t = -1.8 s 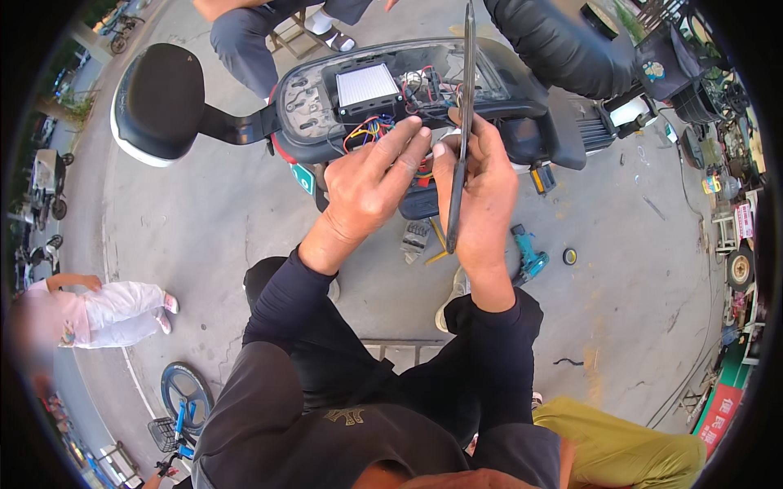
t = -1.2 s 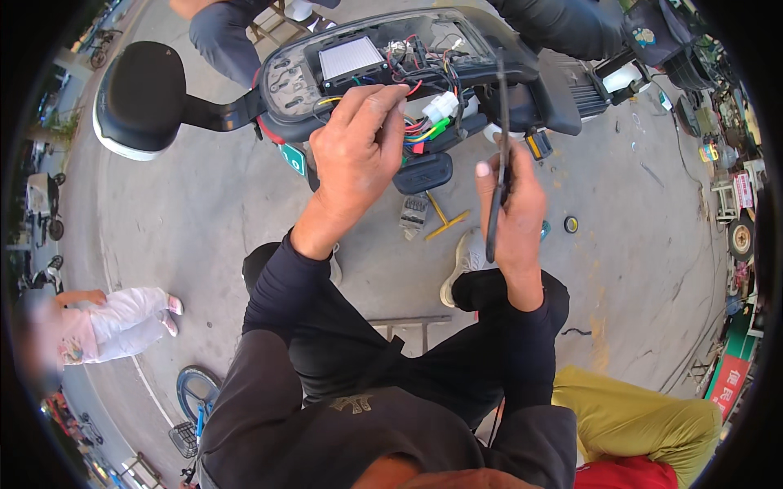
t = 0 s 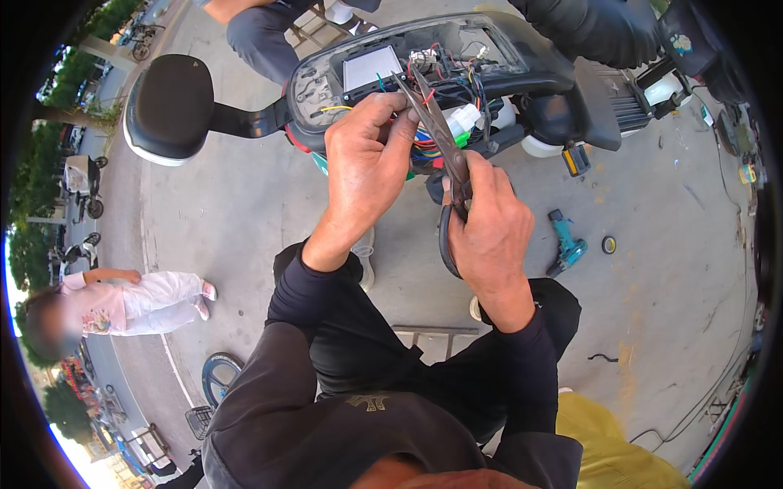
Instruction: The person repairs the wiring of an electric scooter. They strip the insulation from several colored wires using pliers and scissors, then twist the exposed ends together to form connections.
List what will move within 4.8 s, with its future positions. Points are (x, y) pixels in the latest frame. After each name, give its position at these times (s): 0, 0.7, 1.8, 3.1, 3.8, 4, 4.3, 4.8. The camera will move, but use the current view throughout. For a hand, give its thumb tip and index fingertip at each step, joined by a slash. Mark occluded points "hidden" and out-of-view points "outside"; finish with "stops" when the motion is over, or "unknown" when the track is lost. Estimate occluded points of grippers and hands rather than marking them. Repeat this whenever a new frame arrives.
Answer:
large metal scissors: (451, 156) (463, 159) (454, 174) (532, 200) (545, 231) (517, 262) (467, 218) (440, 162)
red wire: (422, 101) (418, 112) (425, 103) (393, 116) stops
yellow wire: (335, 108) (335, 108) (335, 108) (379, 131) (385, 122) (382, 120) (378, 116) (354, 105)
left hand: (411, 117)/(414, 110) (423, 116)/(422, 103) (418, 113)/(420, 109) (375, 127)/(376, 119) (388, 127)/(385, 113) (383, 133)/(395, 121) (377, 121)/(381, 101) (372, 109)/(382, 94)
right hand: (454, 188)/(466, 157) (455, 197)/(471, 167) (444, 198)/(454, 174) (494, 213)/(504, 170) (519, 262)/(495, 212) (481, 270)/(506, 221) (454, 239)/(477, 202) (453, 197)/(451, 143)

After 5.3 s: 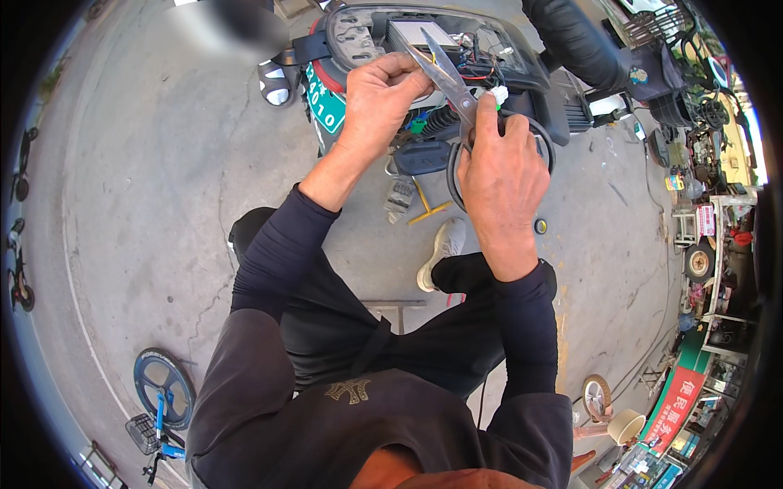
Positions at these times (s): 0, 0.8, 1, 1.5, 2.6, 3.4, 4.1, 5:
large metal scissors: (467, 109) (472, 110) (473, 113) (465, 115) (625, 188) (597, 161) (568, 88) (550, 69)
black multi-wire cable: hidden hidden hidden hidden hidden (511, 55) (534, 78) (517, 66)
strip of black cable sheath: hidden hidden hidden hidden hidden (529, 26) (544, 71) (522, 46)
left hand: (430, 70)/(434, 69) (433, 72)/(437, 67) (432, 72)/(437, 68) (426, 67)/(438, 64) (489, 138)/(492, 127) (522, 41)/(518, 41) (520, 81)/(522, 75) (527, 52)/(522, 41)
right hand: (480, 132)/(492, 100) (479, 146)/(490, 101) (480, 146)/(491, 103) (466, 140)/(475, 103) (621, 182)/(627, 173) (580, 155)/(594, 142) (544, 79)/(564, 69) (517, 68)/(534, 59)

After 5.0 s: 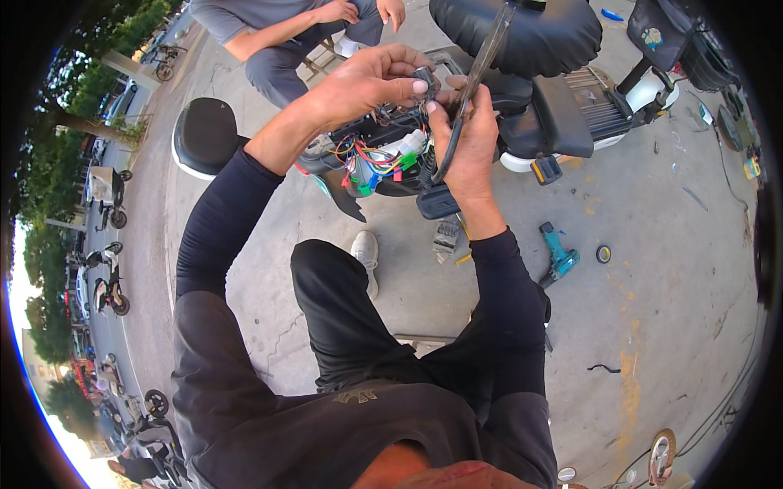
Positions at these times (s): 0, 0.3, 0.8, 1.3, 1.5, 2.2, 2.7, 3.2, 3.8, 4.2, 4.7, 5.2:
large metal scissors: (472, 86) (470, 82) (466, 85) (477, 118) (476, 139) (454, 137) (456, 138) (470, 141) (449, 129) stops
strip of black cable sheath: (426, 79) (425, 63) (437, 56) (426, 53) (422, 57) (410, 60) (409, 58) (412, 61) (406, 56) (404, 58) (403, 61) (402, 54)
left hand: (423, 86)/(430, 73) (425, 62)/(427, 52) (426, 73)/(424, 63) (430, 80)/(429, 83) (428, 78)/(426, 82) (414, 71)/(419, 80) (413, 64)/(421, 81) (418, 63)/(423, 79) (413, 64)/(422, 78) stops
right hand: (431, 104)/(450, 85) (435, 101)/(450, 79) (435, 99)/(449, 78) (463, 125)/(480, 103) (471, 159)/(489, 147) (455, 158)/(469, 146) (460, 160)/(471, 154) (457, 151)/(470, 137) (457, 156)/(466, 128) (461, 148)/(467, 121) (458, 150)/(464, 126) (459, 150)/(462, 132)

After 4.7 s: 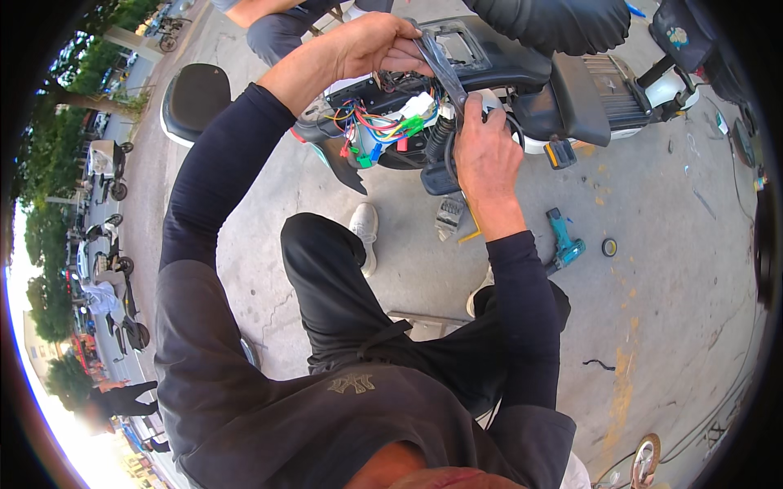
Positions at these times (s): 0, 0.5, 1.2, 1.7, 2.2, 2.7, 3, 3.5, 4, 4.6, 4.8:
large metal scissors: (460, 100) (459, 99) (461, 91) (460, 91) (463, 87) (460, 85) (465, 84) (459, 89) (466, 85) (462, 88) (497, 93)
left hand: (417, 30)/(427, 48) (419, 26)/(429, 49) (423, 24)/(435, 47) (418, 11)/(428, 38) (424, 15)/(438, 39) (418, 13)/(431, 39) (423, 14)/(439, 42) (417, 17)/(432, 49) (425, 20)/(444, 46) (417, 19)/(432, 42) (417, 17)/(432, 46)
right hand: (469, 124)/(477, 98) (470, 124)/(474, 105) (473, 119)/(481, 94) (472, 125)/(479, 101) (471, 117)/(480, 89) (470, 120)/(479, 89) (476, 116)/(485, 84) (468, 119)/(473, 91) (476, 115)/(482, 85) (473, 110)/(477, 100) (483, 91)/(503, 72)

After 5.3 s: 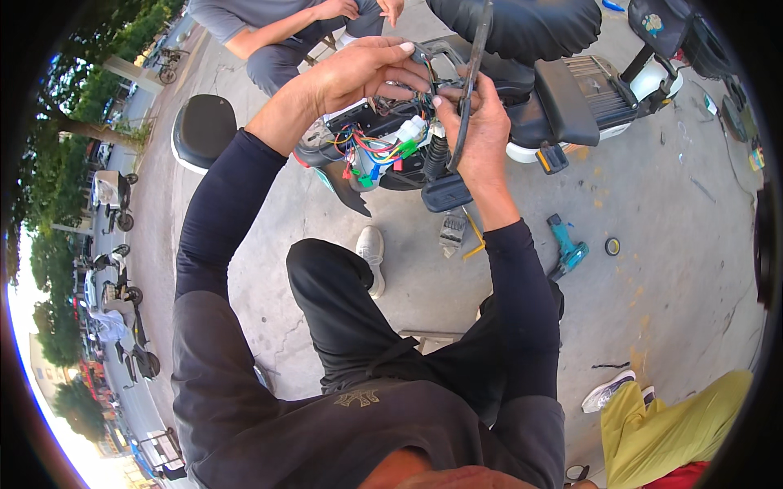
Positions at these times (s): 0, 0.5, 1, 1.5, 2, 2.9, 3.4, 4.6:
large metal scissors: (471, 86) (461, 80) (456, 77) (486, 71) (535, 83) (547, 143) (487, 177) (604, 194)
black multi-wire cable: (433, 88) (426, 83) (426, 80) (456, 66) (508, 84) (478, 97) (478, 99) (470, 81)
strip of black cable sheath: (422, 55) (416, 43) (405, 34) (440, 47) (518, 69) (491, 97) (488, 94) hidden
left hand: (412, 44)/(423, 59) (421, 82)/(420, 83) (391, 22)/(389, 21) (426, 50)/(419, 47) (504, 77)/(496, 70) (473, 97)/(468, 95) (471, 97)/(466, 94) (466, 94)/(463, 91)
right hand: (436, 98)/(459, 72) (426, 96)/(450, 72) (430, 96)/(448, 78) (455, 83)/(480, 61) (506, 85)/(524, 72) (514, 149)/(523, 132) (469, 186)/(472, 197) (588, 177)/(587, 172)

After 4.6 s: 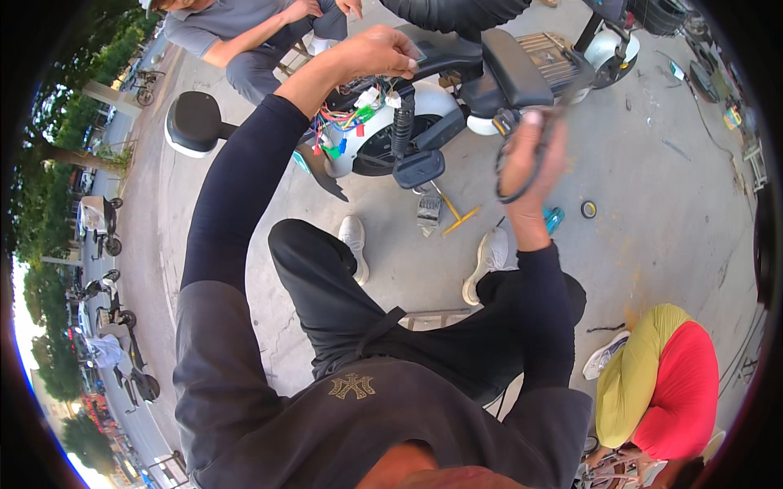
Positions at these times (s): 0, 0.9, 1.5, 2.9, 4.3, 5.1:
large metal scissors: (546, 128) (445, 77) (449, 102) (443, 121) stops
black multi-wire cable: (417, 59) (411, 90) (418, 110) (404, 112) (409, 111) (412, 111)
left hand: (415, 70)/(413, 68) (399, 93)/(404, 84) (415, 113)/(420, 108) (410, 115)/(415, 105) (420, 118)/(421, 105) (423, 119)/(423, 104)
right hand: (526, 114)/(528, 114) (424, 84)/(437, 69) (429, 114)/(437, 96) (459, 128)/(453, 107) (456, 132)/(454, 112) (457, 138)/(452, 108)

